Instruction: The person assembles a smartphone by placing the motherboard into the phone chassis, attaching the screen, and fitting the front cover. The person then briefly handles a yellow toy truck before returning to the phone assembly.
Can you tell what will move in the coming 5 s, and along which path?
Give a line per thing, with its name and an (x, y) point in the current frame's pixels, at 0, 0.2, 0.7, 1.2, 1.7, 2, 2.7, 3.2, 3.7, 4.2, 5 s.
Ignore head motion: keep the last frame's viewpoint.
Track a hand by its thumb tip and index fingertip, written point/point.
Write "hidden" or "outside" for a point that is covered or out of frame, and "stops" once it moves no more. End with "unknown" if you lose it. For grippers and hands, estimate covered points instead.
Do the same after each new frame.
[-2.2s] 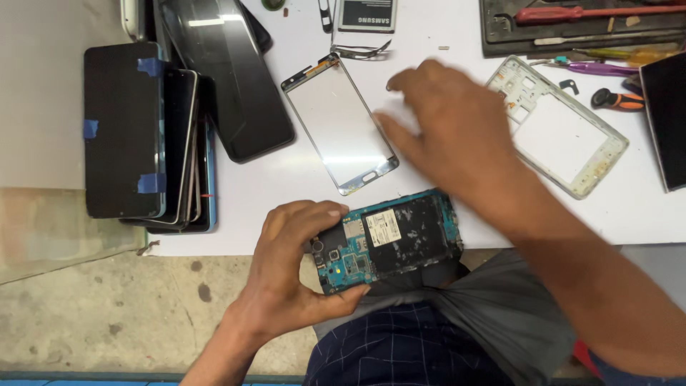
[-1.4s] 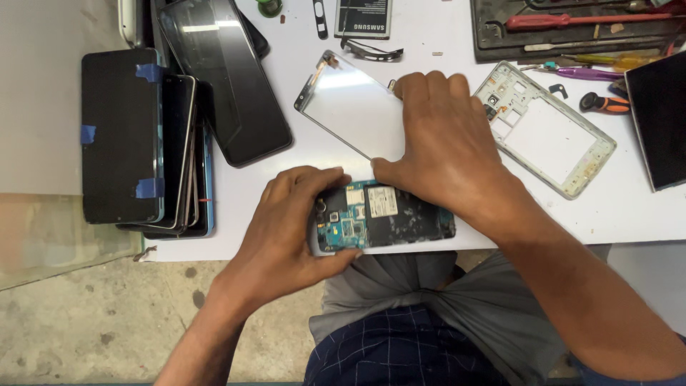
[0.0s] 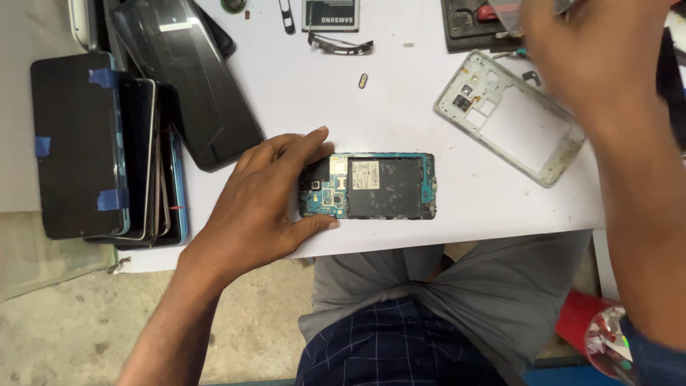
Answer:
phone chassis with blue motherboard: (367, 187) (365, 186) (379, 191) (393, 196) (385, 151) (369, 153) (359, 166) (346, 172) (351, 171) (369, 168) (383, 169)
gold-bordered front glass: (514, 13) (535, 16) stops
white phone midframe: (511, 118) (511, 118) (511, 118) (511, 118) (511, 118) (512, 115) (457, 170) (473, 122) (478, 128) (453, 127) (384, 159)
left hand: (334, 231)/(322, 133) (335, 226)/(320, 134) (343, 231)/(349, 143) (332, 180)/(320, 141) (327, 141)/(372, 107) (294, 134)/(357, 100) (286, 145)/(357, 118) (270, 152)/(345, 123) (272, 152)/(348, 123) (284, 145)/(369, 121) (294, 151)/(387, 121)
right hand: outside (423, 183)/(430, 127) (416, 223)/(419, 152) (449, 191)/(442, 172) (445, 173)/(436, 158) (523, 163)/(580, 91) (500, 148)/(498, 129) (464, 170)/(473, 142) (475, 183)/(509, 123) (448, 188)/(492, 127) (383, 225)/(420, 156)

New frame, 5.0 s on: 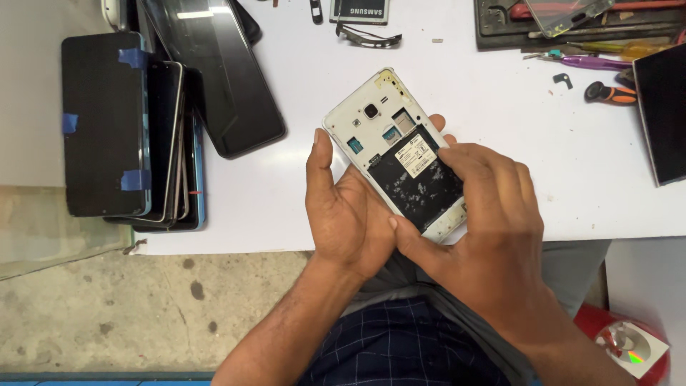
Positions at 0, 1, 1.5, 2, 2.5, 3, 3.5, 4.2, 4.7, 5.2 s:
phone chassis with blue motherboard: (405, 163) (406, 159) (435, 162) (438, 166) (442, 159) (440, 158) (438, 157) (441, 158) (444, 156) (446, 155)
gold-bordered front glass: (568, 14) (568, 14) (568, 14) (568, 14) (568, 14) (568, 14) (568, 14) outside outside (542, 106)
white phone midframe: (401, 155) (407, 156) (435, 168) (439, 168) (443, 161) (440, 160) (438, 159) (441, 160) (444, 158) (446, 157)
black LCD panel with silver back: (663, 114) (663, 114) (663, 114) (663, 114) (663, 114) (663, 114) outside outside stops
left hand: (317, 138)/(411, 115) (349, 135)/(404, 107) (320, 109)/(387, 117) (379, 152)/(384, 124) (356, 196)/(372, 117) (380, 201)/(361, 110) (381, 204)/(366, 102) (387, 201)/(371, 105) (390, 198)/(378, 105) (387, 196)/(379, 108)
right hand: (401, 218)/(446, 151) (471, 199)/(459, 190) (506, 201)/(514, 184) (500, 213)/(498, 185) (506, 214)/(504, 190) (561, 190)/(589, 157) (659, 136)/outside (569, 27)/outside outside (655, 140)/(516, 152)

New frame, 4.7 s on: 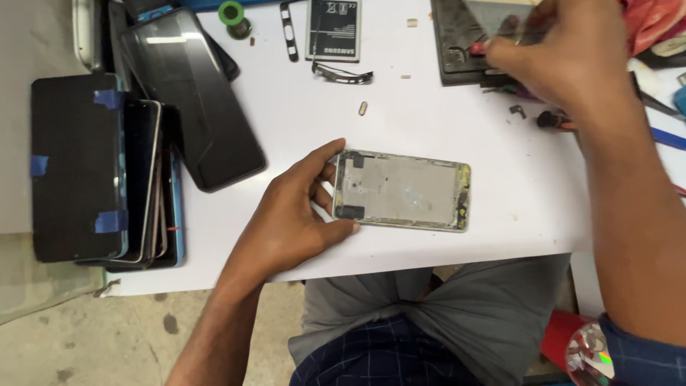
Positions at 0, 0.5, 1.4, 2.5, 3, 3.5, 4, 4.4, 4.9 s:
gold-bordered front glass: (502, 24) (470, 146) (417, 234) (430, 176) (454, 172) (456, 127) (452, 88) (445, 91) (445, 88)
left hand: (354, 232)/(341, 145) (351, 229)/(342, 147) (355, 280)/(359, 156) (372, 249)/(334, 110) (346, 224)/(332, 132) (345, 226)/(328, 131) (347, 233)/(340, 135) (346, 239)/(357, 185) (351, 232)/(359, 180)
right hand: (491, 48)/(527, 17) (562, 183)/(461, 188) (500, 200)/(439, 247) (476, 222)/(472, 148) (509, 206)/(497, 162) (515, 152)/(495, 130) (508, 47)/(450, 82) (480, 69)/(474, 76) (424, 235)/(424, 194)

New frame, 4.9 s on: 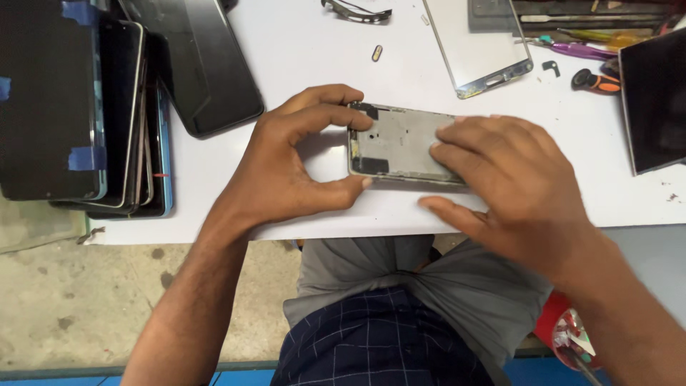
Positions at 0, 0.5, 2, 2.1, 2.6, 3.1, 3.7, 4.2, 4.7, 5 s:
phone chassis with blue motherboard: (418, 146) (460, 125) (465, 125) (490, 114) (495, 109) (468, 102) (466, 92) (453, 94) (394, 108) (385, 117)
gold-bordered front glass: (475, 32) (475, 32) (475, 32) (475, 32) (475, 32) (475, 32) (475, 32) (475, 32) (475, 32) (475, 14)
white phone midframe: (418, 150) (458, 109) (348, 125) (336, 114) (335, 125) (319, 99) stops
left hand: (356, 186)/(369, 129) (404, 134)/(395, 102) (337, 106)/(345, 70) (306, 105)/(305, 73) (304, 104)/(287, 93) (419, 143)/(379, 97) (481, 160)/(426, 83) (472, 147)/(445, 79) (355, 101)/(404, 92) (346, 113)/(394, 97)
right hand: (437, 195)/(443, 147) (497, 125)/(494, 113) (497, 143)/(484, 135) (521, 134)/(510, 127) (531, 131)/(523, 117) (495, 134)/(492, 118) (434, 169)/(454, 135) (451, 191)/(453, 133) (497, 129)/(511, 83) (455, 79)/(510, 19)

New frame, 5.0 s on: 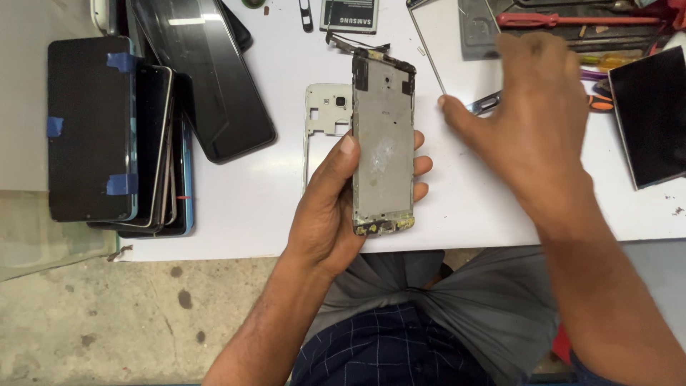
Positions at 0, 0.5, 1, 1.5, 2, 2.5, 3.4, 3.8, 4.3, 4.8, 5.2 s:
phone chassis with blue motherboard: (384, 143) (378, 141) (376, 138) (375, 140) (368, 143) (369, 151) (379, 142) (367, 139) (365, 141) (370, 151) (381, 155)
gold-bordered front glass: (463, 48) (456, 45) (513, 66) (499, 105) (519, 71) (508, 47) (499, 47) stops
black LCD panel with silver back: (652, 116) (652, 116) (652, 116) (652, 116) (652, 116) (652, 116) (668, 98) (544, 112) (506, 126) (441, 161) (404, 157)
left hand: (345, 141)/(392, 124) (344, 140)/(386, 119) (331, 136)/(386, 114) (336, 140)/(385, 111) (334, 143)/(373, 111) (336, 151)/(372, 117) (349, 136)/(383, 110) (338, 134)/(372, 108) (327, 138)/(373, 106) (337, 157)/(373, 119) (370, 173)/(379, 127)
right hand: (451, 105)/(498, 51) (458, 97)/(506, 32) (559, 78)/(544, 92) (574, 143)/(524, 94) (492, 143)/(537, 91) (478, 96)/(537, 40) (646, 131)/(666, 101) (631, 120)/(514, 97) (561, 149)/(487, 126) (439, 205)/(453, 148) (391, 211)/(425, 149)

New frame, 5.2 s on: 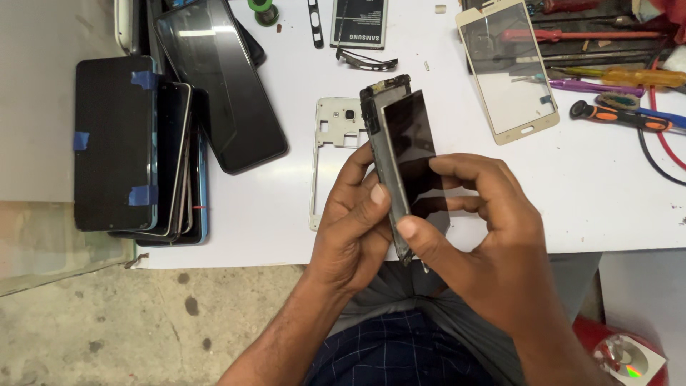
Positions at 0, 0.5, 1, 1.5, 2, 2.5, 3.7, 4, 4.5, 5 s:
phone chassis with blue motherboard: (392, 169) (401, 172) (400, 177) (398, 178) (395, 175) (394, 174) (376, 172) (384, 173) (402, 176) (394, 170)
black LCD panel with silver back: (416, 172) (422, 172) (510, 163) (517, 159) (490, 161) (450, 170) (436, 179) (440, 178) (456, 182) (496, 154)
left hand: (383, 188)/(390, 142) (388, 194)/(398, 145) (361, 183)/(406, 140) (360, 191)/(409, 140) (371, 185)/(391, 141) (369, 191)/(385, 150) (337, 181)/(377, 159) (350, 183)/(383, 147) (373, 193)/(398, 145) (372, 184)/(387, 136)
right hand: (405, 224)/(436, 164) (414, 220)/(438, 164) (568, 202)/(495, 169) (590, 188)/(494, 149) (552, 175)/(472, 152) (425, 219)/(484, 164) (477, 200)/(490, 161) (445, 214)/(470, 163) (463, 205)/(460, 168) (546, 176)/(477, 152)

